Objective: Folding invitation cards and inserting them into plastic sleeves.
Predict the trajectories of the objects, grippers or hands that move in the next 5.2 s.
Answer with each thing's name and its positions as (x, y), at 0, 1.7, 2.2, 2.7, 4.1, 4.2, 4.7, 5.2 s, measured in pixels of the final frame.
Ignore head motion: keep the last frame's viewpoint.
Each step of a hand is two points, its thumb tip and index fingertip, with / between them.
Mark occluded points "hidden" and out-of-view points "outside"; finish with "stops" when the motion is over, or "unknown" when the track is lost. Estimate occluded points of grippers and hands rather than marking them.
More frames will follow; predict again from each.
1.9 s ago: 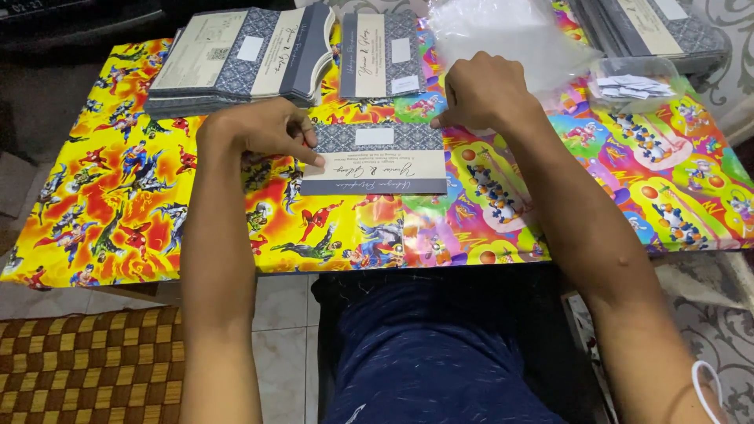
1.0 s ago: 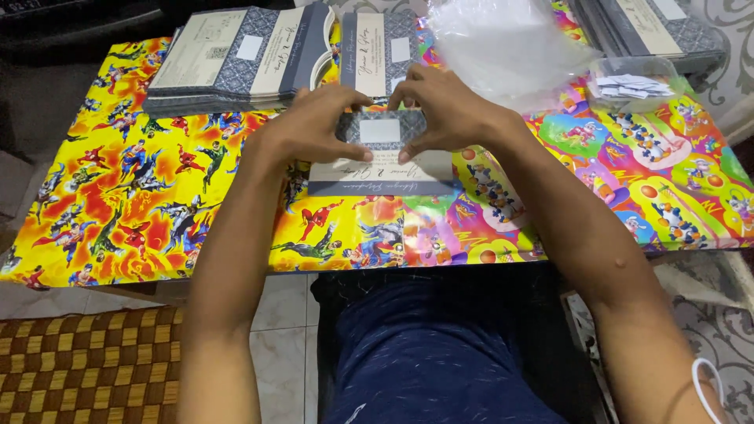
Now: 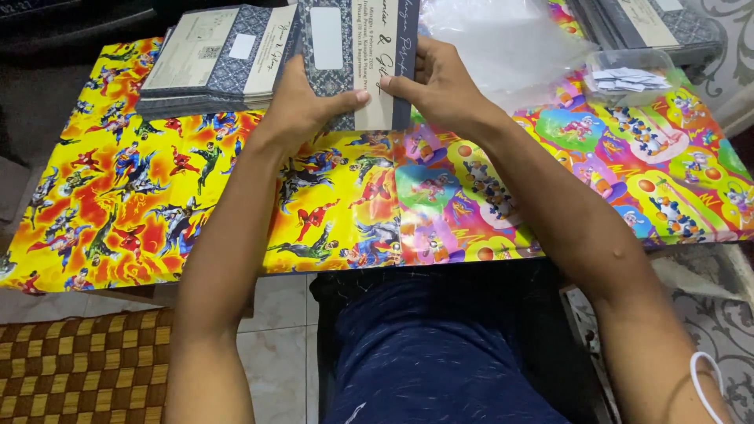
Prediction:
folded blue and cream invitation card: (357, 57) (250, 103) (252, 104) (253, 112) stops
clear plastic sleeve: (504, 47) (499, 51) (488, 51) (379, 29) (360, 31) (361, 31) (362, 44) (362, 42)
left hand: (368, 94)/(319, 55) (236, 80)/(200, 96) (255, 73)/(222, 66) (342, 78)/(291, 8) (312, 44)/(300, 35) (312, 45)/(300, 35) (316, 46)/(304, 39) (311, 43)/(300, 35)
right hand: (381, 78)/(378, 54) (515, 38)/(525, 32) (516, 36)/(516, 42) (443, 16)/(426, 22) (432, 48)/(438, 22) (431, 46)/(436, 17) (415, 45)/(420, 37) (418, 44)/(438, 45)

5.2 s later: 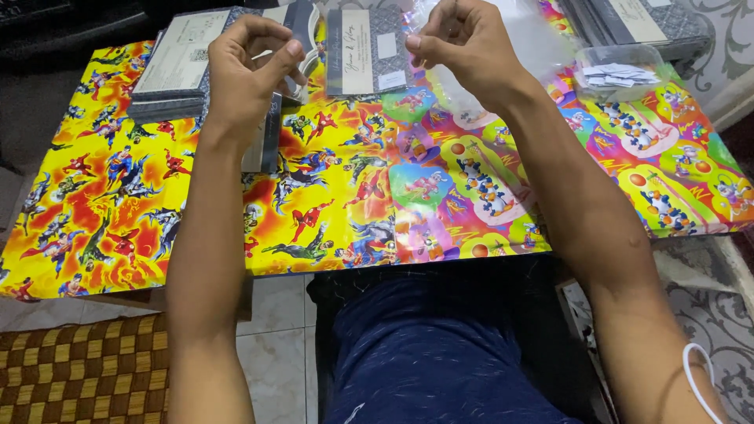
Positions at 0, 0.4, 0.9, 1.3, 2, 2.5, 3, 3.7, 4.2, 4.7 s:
clear plastic sleeve: (350, 41) (350, 38) (339, 35) (345, 38) (342, 32) (337, 32) (348, 36) (351, 37) (352, 40) (359, 51)
left hand: (300, 44)/(289, 36) (296, 42)/(285, 33) (292, 37)/(280, 28) (287, 33)/(279, 20) (273, 22)/(266, 18) (274, 26)/(267, 16) (280, 30)/(270, 18) (287, 30)/(282, 26) (265, 71)/(272, 60) (251, 53)/(301, 67)
right hand: (407, 43)/(427, 44) outside/(424, 31) (433, 12)/(419, 14) (433, 9)/(421, 13) (435, 7)/(428, 17) outside outside/(434, 10) outside outside (432, 10)/(410, 14)

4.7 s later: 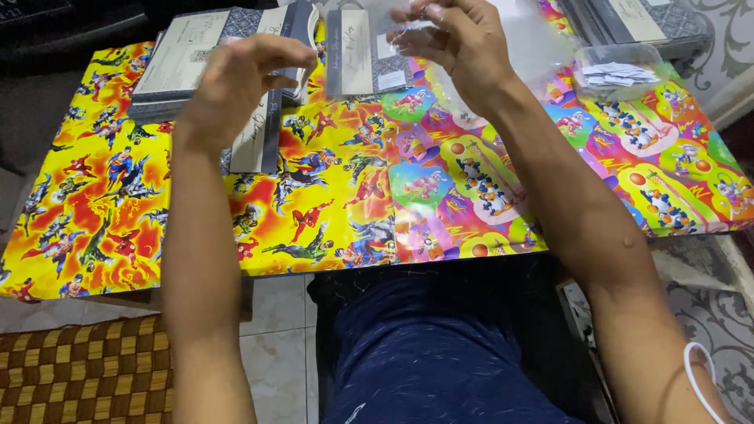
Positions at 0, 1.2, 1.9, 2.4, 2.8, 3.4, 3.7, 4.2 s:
clear plastic sleeve: (359, 49) (354, 84) (354, 78) (352, 81) (355, 83) (353, 88) (349, 82) (354, 91)
left hand: (252, 51)/(302, 66) (346, 68)/(324, 30) (364, 72)/(330, 19) (362, 80)/(339, 37) (361, 79)/(368, 39) (345, 73)/(341, 26) (337, 70)/(334, 23) (343, 77)/(344, 30)
right hand: (433, 9)/(411, 13) (383, 75)/(392, 60) (381, 51)/(370, 48) (385, 49)/(369, 55) (382, 54)/(364, 55) (372, 72)/(362, 61) (370, 69)/(360, 54) (376, 66)/(360, 68)

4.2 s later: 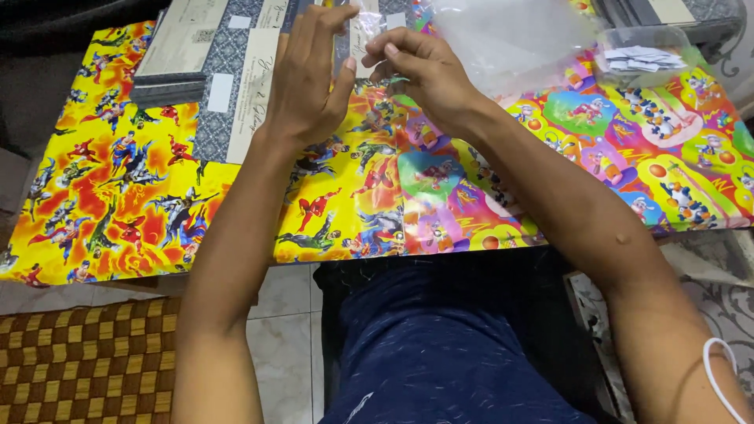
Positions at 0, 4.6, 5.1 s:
folded blue and cream invitation card: (240, 95) (425, 74) (427, 76)
clear plastic sleeve: (363, 77) (335, 86) (329, 84)
left hand: (352, 62)/(353, 12) (344, 68)/(342, 21) (329, 42)/(332, 36)
right hand: (386, 50)/(370, 52) (435, 30)/(447, 44) unknown

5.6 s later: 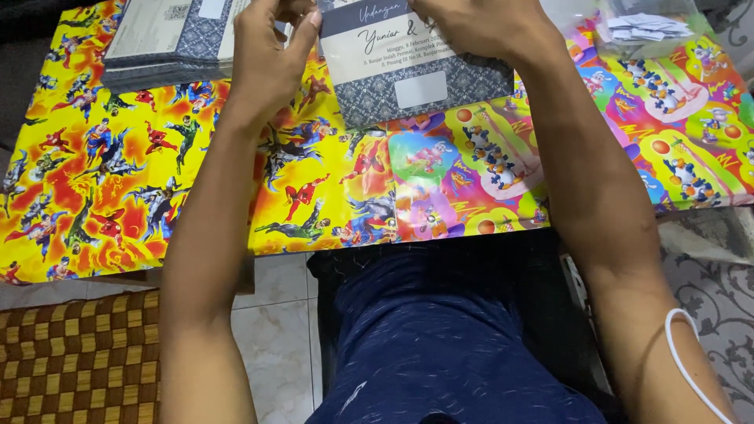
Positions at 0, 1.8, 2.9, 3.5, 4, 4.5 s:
folded blue and cream invitation card: (416, 54) (395, 44) (352, 27) (361, 16) (364, 9) (353, 10)
clear plastic sleeve: (313, 61) (321, 62) (312, 39) (318, 28) stops
left hand: (315, 15)/(314, 5) (372, 117)/outside (371, 108)/outside (364, 99)/outside (359, 91)/outside (367, 88)/outside

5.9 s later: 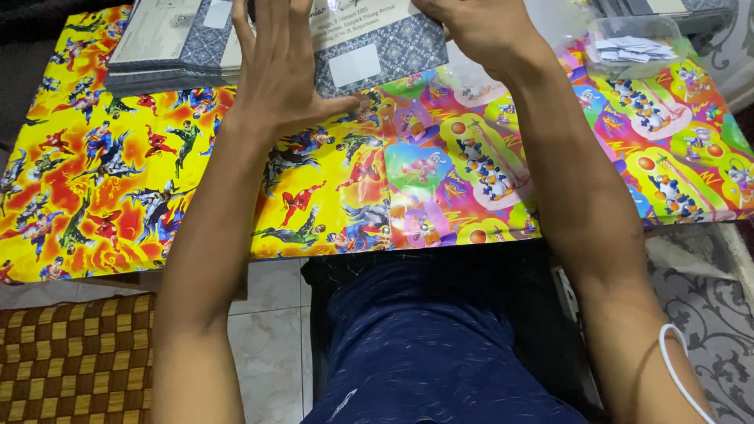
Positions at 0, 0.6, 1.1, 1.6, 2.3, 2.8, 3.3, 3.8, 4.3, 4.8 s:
folded blue and cream invitation card: (348, 27) (349, 32) (320, 53) (322, 56) (324, 65) (321, 64) (306, 58) (302, 58) (304, 52) (307, 28)
clear plastic sleeve: (318, 41) (323, 50) (308, 90) (307, 94) (302, 101) (301, 102) (283, 102) (275, 103) (273, 97) (278, 72)
left hand: (364, 95)/outside (366, 100)/outside (298, 50)/(345, 40) (305, 47)/(344, 53) (312, 59)/(332, 83) (315, 67)/(359, 76) (288, 48)/(324, 53) (279, 48)/(330, 75) (285, 48)/(322, 11) (328, 75)/outside
right hand: outside/(440, 3) outside (351, 48)/(347, 27) (343, 65)/(353, 57) (358, 78)/(363, 81) (369, 68)/(347, 62) (364, 32)/(366, 38) (355, 54)/(360, 38) (363, 46)/(354, 10) outside

